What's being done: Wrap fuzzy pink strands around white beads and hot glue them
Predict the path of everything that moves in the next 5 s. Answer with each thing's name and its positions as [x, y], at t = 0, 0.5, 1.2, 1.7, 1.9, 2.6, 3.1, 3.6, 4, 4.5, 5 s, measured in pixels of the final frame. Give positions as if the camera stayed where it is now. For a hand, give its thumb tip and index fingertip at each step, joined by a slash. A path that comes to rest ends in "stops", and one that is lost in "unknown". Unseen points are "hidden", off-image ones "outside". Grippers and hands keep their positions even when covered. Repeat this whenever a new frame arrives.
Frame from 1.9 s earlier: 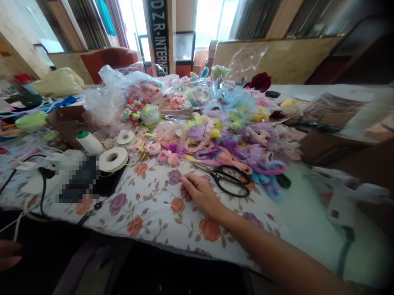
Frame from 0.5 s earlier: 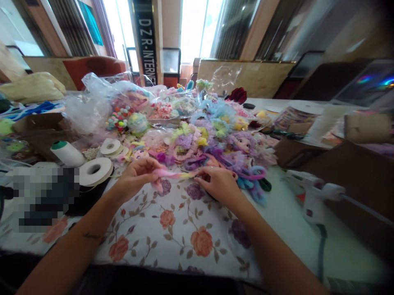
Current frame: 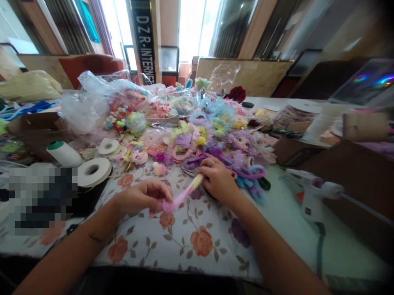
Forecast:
fuzzy pink and yellow strand: [195, 184] [204, 178] [204, 173] [213, 185] [217, 185] [221, 185] [229, 186] [209, 192] [208, 194] [199, 184] [187, 194]
white pom-pom with bead string: hidden hidden hidden hidden hidden [148, 170] [159, 176] [174, 184] [180, 208] [177, 199] [162, 171]
black scissors: [214, 187] [214, 187] [214, 187] [214, 187] [214, 187] [214, 187] [210, 184] [206, 180] [204, 180] [199, 171] [193, 171]
left hand: [163, 208]/[169, 201] [163, 181]/[165, 178] [167, 185]/[169, 183] [170, 190]/[174, 188] [172, 191]/[177, 189] [152, 174]/[151, 176] [153, 167]/[160, 162] [176, 184]/[179, 180] [183, 211]/[187, 208] [180, 200]/[184, 196] [163, 169]/[166, 168]
right hand: [203, 173]/[199, 176] [232, 180]/[226, 164] [225, 162]/[215, 158] [228, 167]/[228, 154] [182, 185]/[175, 172] [184, 193]/[191, 199] [187, 181]/[186, 184] [213, 174]/[215, 178] [215, 185]/[211, 183] [207, 169]/[201, 165] [197, 190]/[195, 197]

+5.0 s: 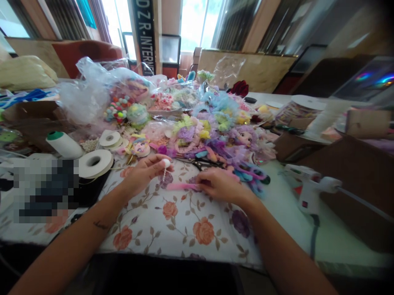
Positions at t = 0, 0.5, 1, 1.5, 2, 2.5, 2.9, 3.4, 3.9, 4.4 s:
fuzzy pink and yellow strand: [191, 187] [195, 180] [190, 178] [222, 173] [221, 174] [218, 175] stops
white pom-pom with bead string: [166, 164] [178, 189] [177, 185] [178, 175] [180, 180] [184, 176] [187, 171] [179, 178] [181, 181] [169, 166]
left hand: [167, 162]/[169, 161] [181, 192]/[182, 188] [182, 186]/[182, 185] [178, 176]/[181, 173] [181, 181]/[181, 176] [178, 181]/[179, 186] [168, 239]/[184, 225] [180, 186]/[180, 174] [180, 184]/[181, 174] [172, 169]/[168, 160]
right hand: [199, 183]/[198, 189] [201, 173]/[199, 176] [198, 176]/[197, 181] [183, 181]/[180, 172] [180, 184]/[180, 178] [184, 179]/[186, 177] [187, 172]/[187, 175] [180, 181]/[177, 180] [185, 174]/[185, 190] [323, 196]/[319, 196]

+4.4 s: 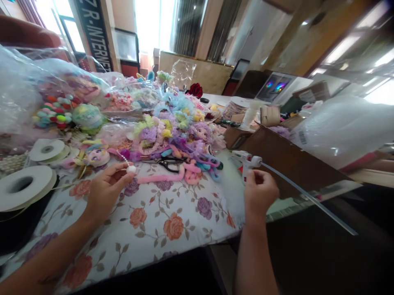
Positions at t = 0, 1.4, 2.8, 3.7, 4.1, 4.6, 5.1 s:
white hot glue gun: [248, 161] [174, 188] [171, 191] stops
left hand: [135, 172]/[130, 164] [131, 175]/[128, 166] [134, 179]/[128, 172] [134, 179]/[129, 172] [133, 178]/[129, 170] [133, 177]/[131, 171] [131, 177]/[131, 167]
right hand: [252, 170]/[251, 170] [157, 198]/[158, 200] [158, 200]/[162, 213] stops

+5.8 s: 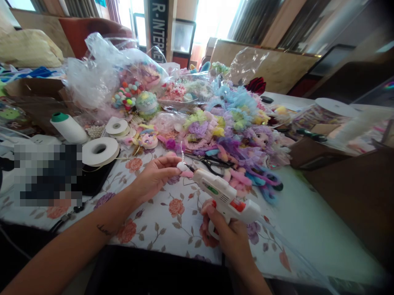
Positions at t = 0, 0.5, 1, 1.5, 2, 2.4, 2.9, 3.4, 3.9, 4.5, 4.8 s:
fuzzy pink and yellow strand: [228, 175] [228, 175] [228, 175] [228, 175] [228, 175] [228, 175] [211, 179] [228, 175] [200, 173] [226, 170] [225, 170]
white pom-pom with bead string: [182, 166] [181, 166] [182, 165] [180, 163] [174, 158] [174, 159] [171, 156] [172, 157] [180, 166] [184, 173] [184, 174]
white hot glue gun: [225, 197] [225, 198] [225, 198] [226, 199] [339, 189] [327, 190] stops
left hand: [182, 170]/[182, 161] [180, 169]/[181, 159] [180, 168]/[181, 159] [178, 165]/[179, 157] [174, 162]/[173, 153] [174, 163]/[173, 154] [173, 157]/[171, 152] [176, 158]/[172, 154] [184, 172]/[177, 163] [189, 179]/[182, 172] [189, 180]/[183, 173]
right hand: [206, 202]/[204, 217] [204, 204]/[203, 217] [203, 204]/[204, 219] [204, 202]/[199, 202] [311, 191]/[303, 197] [308, 193]/[307, 201] [219, 186]/[213, 187] [187, 170]/[189, 175] [199, 167]/[199, 173] [196, 174]/[194, 179] [196, 175]/[194, 179]

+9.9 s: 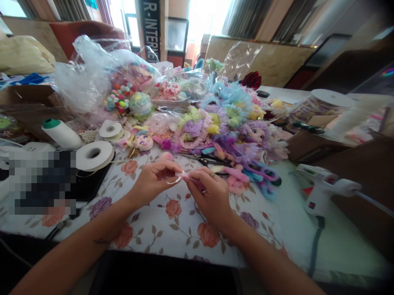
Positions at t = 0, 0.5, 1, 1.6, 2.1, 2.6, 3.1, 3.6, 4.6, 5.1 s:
left hand: [183, 178]/[181, 173] [178, 179]/[183, 176] [178, 180]/[183, 170] [176, 184]/[184, 160] [180, 179]/[180, 158] [180, 180]/[180, 163] [179, 172]/[180, 169] [182, 180]/[183, 170] [184, 172]/[180, 174] [183, 170]/[177, 173]
right hand: [187, 176]/[187, 181] [189, 179]/[181, 182] [184, 179]/[181, 183] [182, 179]/[178, 181] [184, 179]/[184, 179] [181, 182]/[183, 186] [185, 177]/[185, 180] [185, 177]/[182, 180] [185, 174]/[187, 178] [184, 174]/[184, 176]

